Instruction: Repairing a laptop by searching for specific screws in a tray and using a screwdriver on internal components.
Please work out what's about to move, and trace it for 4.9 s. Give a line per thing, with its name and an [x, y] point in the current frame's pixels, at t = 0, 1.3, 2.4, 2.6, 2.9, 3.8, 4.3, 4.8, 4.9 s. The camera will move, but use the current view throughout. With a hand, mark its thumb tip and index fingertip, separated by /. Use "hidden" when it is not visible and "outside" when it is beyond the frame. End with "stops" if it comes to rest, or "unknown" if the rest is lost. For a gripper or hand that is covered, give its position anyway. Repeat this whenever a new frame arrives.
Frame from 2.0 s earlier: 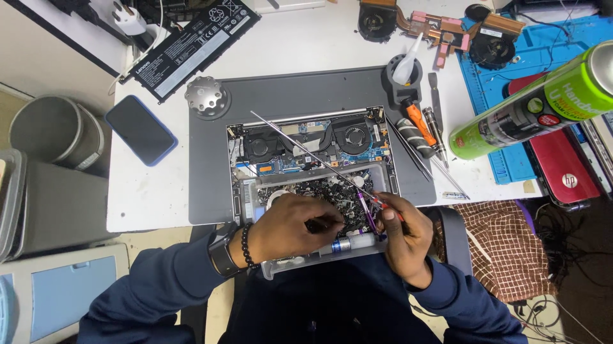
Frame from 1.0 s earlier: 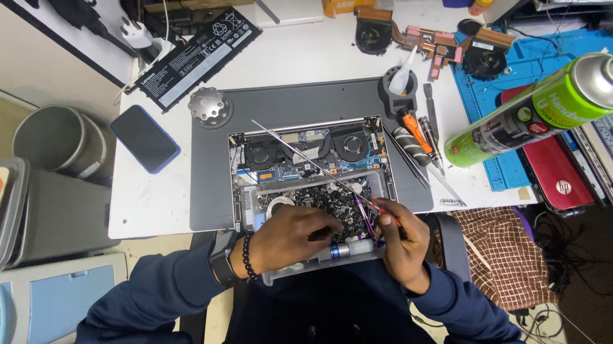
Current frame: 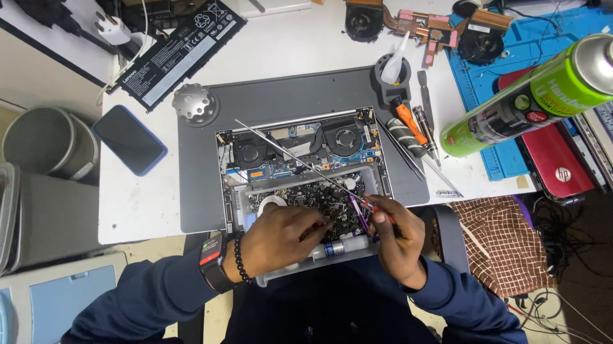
long red-handled screwdriver: [322, 176] [320, 176] [321, 176] [321, 176] [321, 177] [321, 177] [319, 169] [363, 181] [359, 160]
left hand: [325, 229]/[324, 221] [320, 229]/[328, 226] [334, 235]/[319, 232] [329, 238]/[320, 233] [324, 232]/[330, 230] [325, 227]/[327, 222] [333, 213]/[335, 188] [284, 294]/[277, 249] [298, 288]/[297, 244]
right hand: [379, 210]/[369, 198] [378, 211]/[368, 197] [379, 212]/[368, 198] [378, 212]/[368, 198] [378, 211]/[368, 197] [379, 211]/[368, 197] [386, 210]/[373, 198] [399, 213]/[387, 196] [407, 210]/[390, 194]

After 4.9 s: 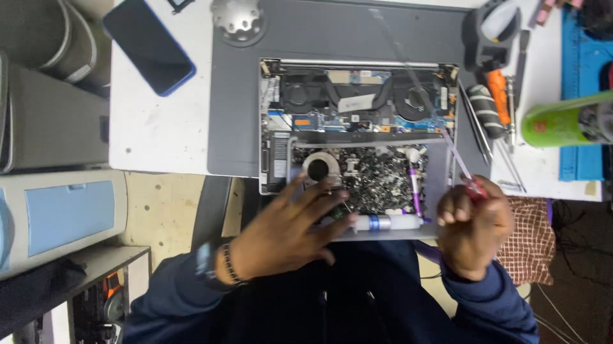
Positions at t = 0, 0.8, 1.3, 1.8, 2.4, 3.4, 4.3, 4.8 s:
long red-handled screwdriver: [443, 134] [508, 204] [470, 205] [456, 207] [525, 113] hidden [593, 264] [443, 221]
clear plastic tray of screws: [368, 190] [367, 157] [368, 165] stops
slim purple tube: [415, 188] [415, 188] [414, 172] stops
left hand: [335, 260]/[350, 218] [339, 223]/[331, 193] [399, 191]/[397, 193] [377, 157]/[378, 162] [388, 180]/[393, 179] [374, 184]/[379, 181] [363, 170]/[380, 170] [389, 185]/[403, 183]
right hand: [492, 207]/[471, 183] [491, 218]/[488, 204] [437, 209]/[460, 187] [433, 210]/[446, 193] [504, 123]/[505, 105] outside [549, 200]/[527, 176] [434, 212]/[446, 184]

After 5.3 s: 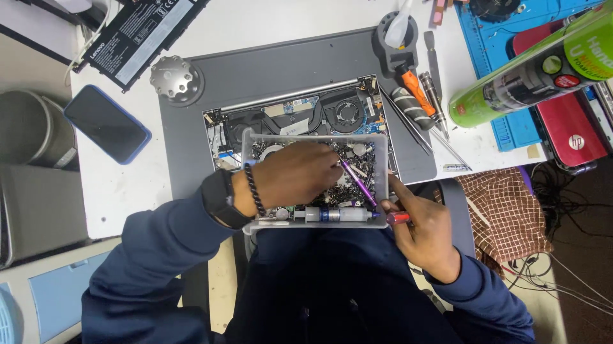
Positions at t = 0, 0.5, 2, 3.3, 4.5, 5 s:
long red-handled screwdriver: [395, 218] [399, 222] [389, 232] stops
left hand: [332, 177]/[336, 181] [314, 176]/[320, 178] [353, 163]/[343, 153] [331, 206]/[337, 209] [316, 193]/[315, 193] [357, 180]/[360, 182]
right hand: [383, 205]/[386, 177] [390, 202]/[391, 175] [383, 203]/[370, 189] [384, 207]/[370, 192] [384, 206]/[371, 189] [384, 200]/[373, 187]

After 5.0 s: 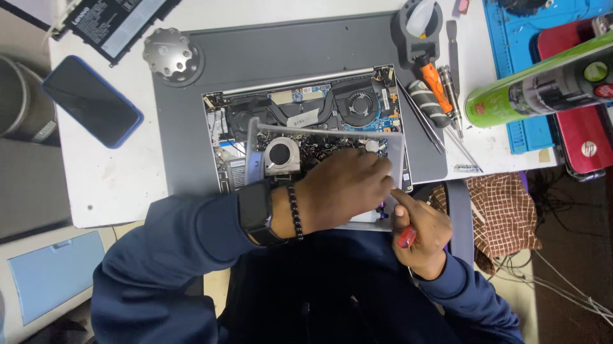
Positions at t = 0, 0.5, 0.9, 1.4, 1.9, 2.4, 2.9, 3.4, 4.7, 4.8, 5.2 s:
long red-handled screwdriver: [407, 239] [412, 240] [411, 239] [410, 231] [412, 227] [424, 71] hidden hidden [448, 235] [442, 233] [428, 212]
left hand: [370, 182]/[374, 185] [357, 183]/[350, 189] [366, 194]/[368, 190] [351, 162]/[347, 169] [349, 180]/[345, 183] [354, 178]/[347, 179] [360, 183]/[357, 179] [356, 186]/[357, 183] [332, 173]/[344, 172] [329, 172]/[345, 172] [324, 176]/[355, 170]
right hand: [400, 206]/[388, 192] [406, 207]/[388, 192] [404, 207]/[388, 191] [399, 199]/[387, 186] [404, 198]/[397, 183] [423, 63]/outside outside outside [455, 185]/[410, 188] [449, 181]/[409, 183] [450, 172]/[416, 169]

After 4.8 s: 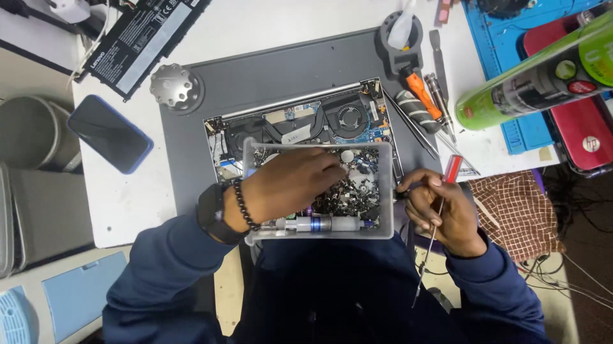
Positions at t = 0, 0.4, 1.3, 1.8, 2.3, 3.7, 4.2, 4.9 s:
long red-handled screwdriver: [434, 232] [418, 212] [411, 210] [412, 211] [439, 243] [468, 238] [467, 245] [539, 255]
left hand: [318, 179]/[334, 178] [314, 183]/[342, 175] [345, 168]/[350, 170] [353, 168]/[355, 171] [349, 192]/[349, 186] [320, 209]/[318, 199] [324, 212]/[317, 204] [310, 211]/[323, 204]
right hand: [436, 180]/[398, 185] [436, 171]/[404, 171] [442, 173]/[405, 172] [441, 173]/[404, 172] [478, 206]/[451, 186] [600, 278]/[574, 293] [603, 303]/[579, 298] [601, 200]/[605, 230]

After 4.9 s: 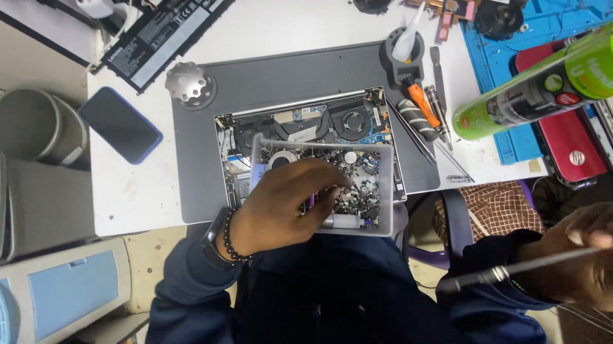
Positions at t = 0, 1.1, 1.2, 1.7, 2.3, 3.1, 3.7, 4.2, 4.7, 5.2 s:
long red-handled screwdriver: [541, 262] [532, 224] [529, 223] [537, 218] [541, 218] [542, 214] [549, 200] [446, 216] [401, 197] [385, 179]
left hand: [332, 195]/[346, 187] [358, 187]/[366, 183] [352, 188]/[358, 189] [370, 172]/[368, 184] [368, 172]/[370, 185] [346, 194]/[382, 190] [352, 189]/[378, 189] [299, 205]/[316, 191] [317, 189]/[331, 175] [326, 167]/[325, 166]
right hand: [601, 209]/[604, 238] outside/[588, 214] [603, 189]/[592, 213] outside/[598, 210] outside/[597, 209] [610, 190]/[583, 210] [585, 178]/outside [430, 173]/[439, 139] [374, 160]/[376, 128] [361, 153]/[365, 124]

